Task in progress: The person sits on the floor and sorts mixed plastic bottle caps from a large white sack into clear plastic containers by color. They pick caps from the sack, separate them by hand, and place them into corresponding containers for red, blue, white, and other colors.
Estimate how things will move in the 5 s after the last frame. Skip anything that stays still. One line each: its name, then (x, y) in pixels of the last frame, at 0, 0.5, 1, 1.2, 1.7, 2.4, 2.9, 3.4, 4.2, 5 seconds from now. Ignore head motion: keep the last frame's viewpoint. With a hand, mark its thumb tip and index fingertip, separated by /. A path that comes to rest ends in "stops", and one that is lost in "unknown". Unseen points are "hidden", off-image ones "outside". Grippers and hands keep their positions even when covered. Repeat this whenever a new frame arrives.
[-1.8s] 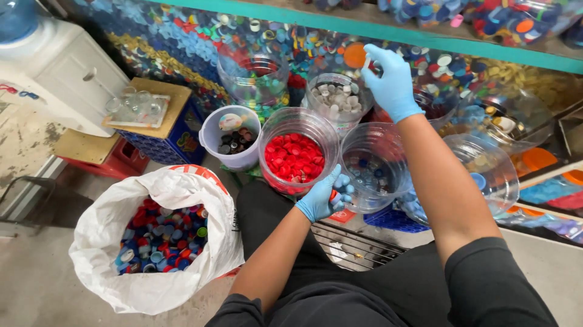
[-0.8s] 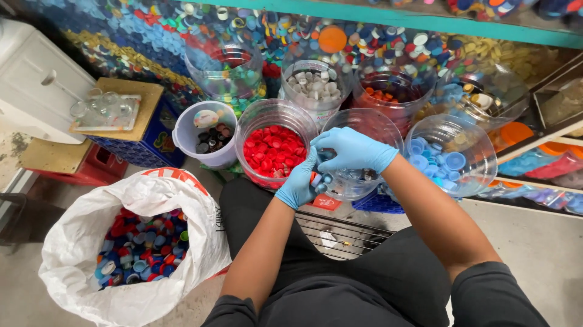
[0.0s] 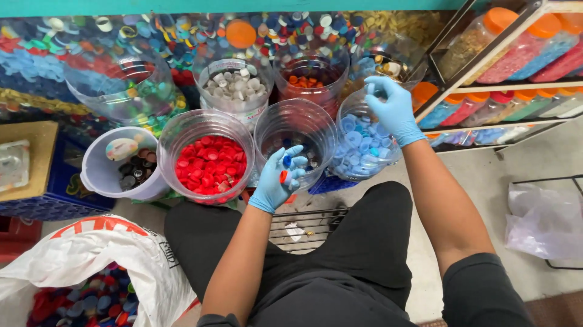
handful of mixed bottle caps: (291, 173) (294, 168) (287, 175) (283, 174) (285, 172) (286, 176) (283, 194) (281, 173) hidden hidden
orange bottle cap: (283, 177) (288, 174) (282, 176) (278, 173) (283, 171) (291, 134) (295, 82) hidden hidden hidden
dark blue bottle cap: (287, 161) (292, 155) (283, 139) (278, 132) hidden hidden hidden hidden hidden hidden
white bottle cap: hidden hidden hidden hidden hidden hidden (282, 201) (279, 188) (288, 173) (267, 132)
left hand: (283, 146)/(300, 146) (286, 144)/(306, 151) (270, 145)/(296, 158) (263, 142)/(292, 154) (268, 141)/(291, 148) (272, 149)/(291, 158) (284, 186)/(290, 173) (278, 162)/(286, 156) (288, 160)/(293, 137) (244, 160)/(252, 148)
right hand: (365, 97)/(364, 79) (329, 129)/(323, 113) (288, 141)/(287, 134) (286, 140)/(279, 126) (281, 179)/(279, 166) (291, 131)/(288, 125) (299, 79)/(290, 72) (303, 71)/(294, 67) (345, 120)/(344, 104) (259, 140)/(259, 126)

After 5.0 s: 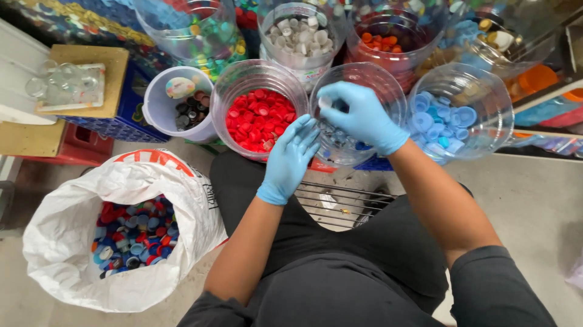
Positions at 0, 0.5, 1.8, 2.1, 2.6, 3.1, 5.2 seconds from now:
handful of mixed bottle caps: hidden hidden (119, 216) (110, 225) (107, 225) (109, 225) (292, 146)
lime green bottle cap: hidden hidden (120, 220) (114, 226) (110, 223) (113, 223) outside
left hand: (295, 129)/(306, 116) (142, 217)/(144, 216) (137, 211)/(125, 209) (129, 217)/(122, 212) (120, 213)/(118, 216) (120, 208)/(118, 207) (312, 144)/(314, 147)
right hand: (315, 109)/(318, 94) (320, 139)/(306, 134) (327, 199)/(331, 184) (326, 198)/(331, 183) (328, 198)/(331, 183) (311, 201)/(305, 190) (307, 6)/outside

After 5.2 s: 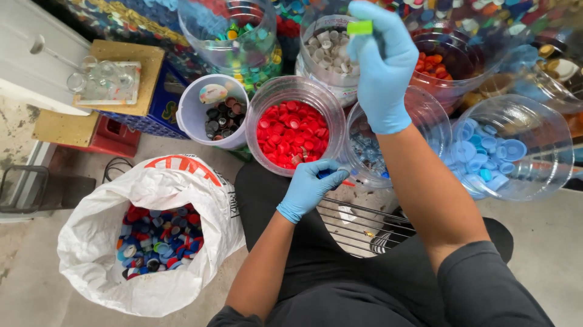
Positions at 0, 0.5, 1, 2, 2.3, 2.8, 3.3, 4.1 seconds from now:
handful of mixed bottle caps: (325, 174) (287, 159) (330, 158) (352, 165) (371, 168) (371, 173) (380, 171) (380, 183)
left hand: (347, 174)/(348, 176) (296, 148)/(301, 148) (337, 137)/(339, 141) (349, 137)/(363, 146) (368, 139)/(382, 147) (374, 148)/(381, 156) (379, 148)/(394, 152) (390, 158)/(396, 159)
right hand: (362, 37)/(353, 15) (286, 49)/(278, 53) (341, 130)/(336, 114) (473, 116)/(479, 97) (472, 151)/(488, 124) (386, 177)/(387, 157) (489, 146)/(542, 125) (433, 152)/(415, 138)

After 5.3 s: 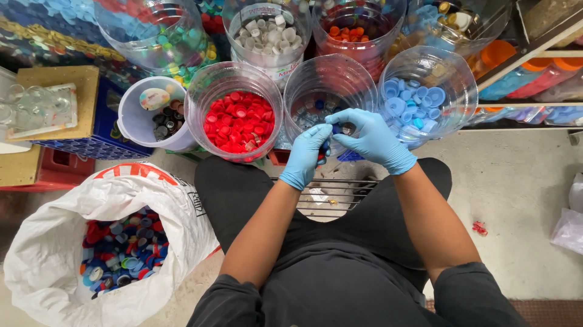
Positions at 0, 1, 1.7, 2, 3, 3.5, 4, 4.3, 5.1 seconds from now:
handful of mixed bottle caps: (324, 148) (326, 143) (326, 146) (322, 148) (320, 142) (312, 147) (315, 148) (315, 147) (273, 162)
small white bottle cap: hidden hidden (326, 129) (323, 127) (319, 122) (316, 120) (317, 123) (315, 124) hidden
left hand: (332, 126)/(332, 130) (333, 129)/(331, 128) (329, 127)/(330, 133) (326, 127)/(327, 132) (319, 122)/(321, 122) (315, 121)/(318, 126) (314, 121)/(320, 126) (313, 119)/(318, 126) (270, 137)/(275, 147)
right hand: (332, 136)/(326, 119) (330, 135)/(326, 118) (333, 126)/(332, 109) (345, 106)/(351, 86) (323, 141)/(324, 111) (344, 117)/(355, 87) (311, 153)/(312, 145) (313, 157)/(314, 145) (268, 114)/(260, 85)

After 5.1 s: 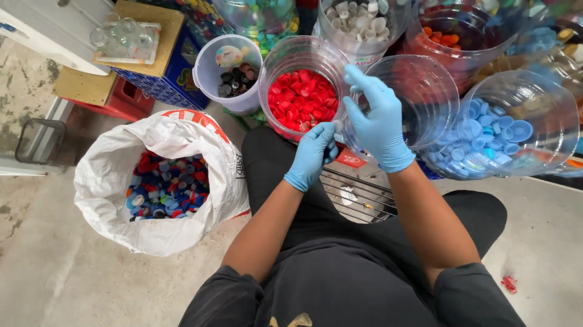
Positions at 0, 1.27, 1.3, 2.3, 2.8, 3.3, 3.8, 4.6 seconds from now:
handful of mixed bottle caps: (329, 148) (364, 134) (368, 135) (376, 128) hidden hidden hidden hidden
left hand: (335, 123)/(336, 134) (374, 134)/(374, 135) (377, 136)/(376, 138) (381, 126)/(379, 120) (372, 108)/(363, 67) (201, 182)/(188, 173) (210, 175)/(198, 172) (167, 174)/(165, 171)
right hand: (346, 99)/(350, 68) (384, 136)/(372, 113) (380, 140)/(371, 117) (391, 165)/(387, 153) (366, 180)/(360, 174) (356, 207)/(356, 196) (351, 204)/(348, 197) (347, 207)/(345, 199)

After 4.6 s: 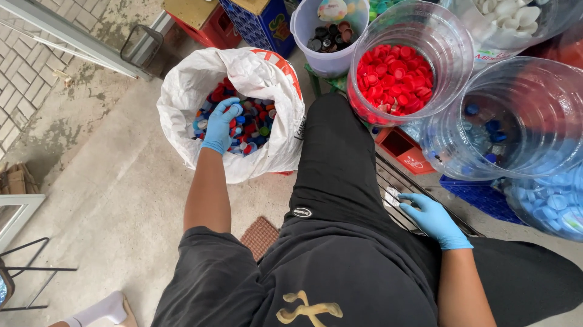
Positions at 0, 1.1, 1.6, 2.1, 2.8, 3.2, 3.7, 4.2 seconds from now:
handful of red and blue bottle caps: (234, 112) (236, 124) (234, 124) (223, 113) (251, 81) (376, 70) (546, 85) (537, 85)
left hand: (238, 108)/(237, 105) (233, 104)/(239, 115) (233, 105)/(235, 110) (218, 94)/(222, 99) (246, 58)/(255, 63) (398, 51)/(409, 45) (529, 113)/(580, 92) (522, 109)/(565, 98)

